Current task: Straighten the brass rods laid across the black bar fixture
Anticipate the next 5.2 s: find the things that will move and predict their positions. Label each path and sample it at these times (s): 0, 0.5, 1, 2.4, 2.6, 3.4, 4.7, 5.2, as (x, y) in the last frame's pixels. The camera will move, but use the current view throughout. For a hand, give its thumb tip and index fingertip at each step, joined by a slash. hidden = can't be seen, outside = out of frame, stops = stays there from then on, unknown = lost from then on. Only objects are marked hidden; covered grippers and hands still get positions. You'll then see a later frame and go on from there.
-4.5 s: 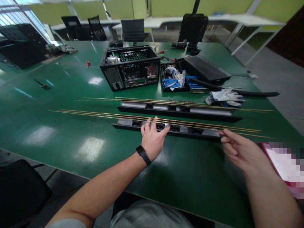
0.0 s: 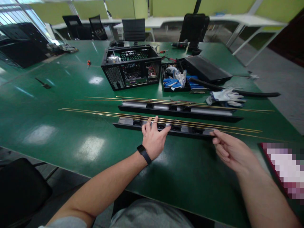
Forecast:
long thin brass rod: (175, 126) (177, 125) (179, 125) hidden (167, 124) (166, 124) (165, 124) (158, 123)
right hand: (216, 131)/(214, 133) (226, 132)/(224, 132) (231, 131)/(231, 132) unknown

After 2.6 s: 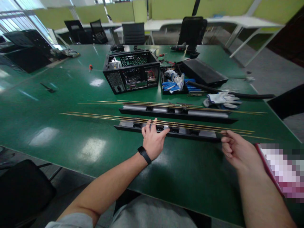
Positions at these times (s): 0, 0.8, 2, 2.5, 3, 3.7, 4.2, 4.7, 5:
long thin brass rod: (165, 126) (164, 126) (164, 126) (157, 125) (150, 125) (140, 124) stops
right hand: (225, 130)/(223, 133) (229, 132)/(229, 133) (229, 134)/(228, 135) (229, 135)/(229, 136) unknown

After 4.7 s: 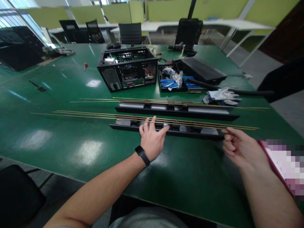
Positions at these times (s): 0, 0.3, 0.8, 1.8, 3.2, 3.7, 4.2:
long thin brass rod: (138, 121) (137, 121) (138, 121) (132, 121) (160, 123) (169, 124) (179, 125)
right hand: (224, 129)/(224, 130) (216, 128)/(214, 130) (230, 130)/(231, 131) (210, 124)/(210, 129) (248, 132)/(254, 133) unknown

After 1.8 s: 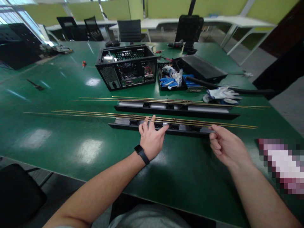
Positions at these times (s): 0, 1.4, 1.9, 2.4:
long thin brass rod: (131, 120) (159, 122) (168, 123) (178, 124)
right hand: (208, 123)/(209, 128) (247, 130)/(253, 131) unknown

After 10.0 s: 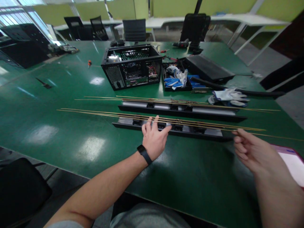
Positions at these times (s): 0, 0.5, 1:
long thin brass rod: hidden (181, 125) (166, 124)

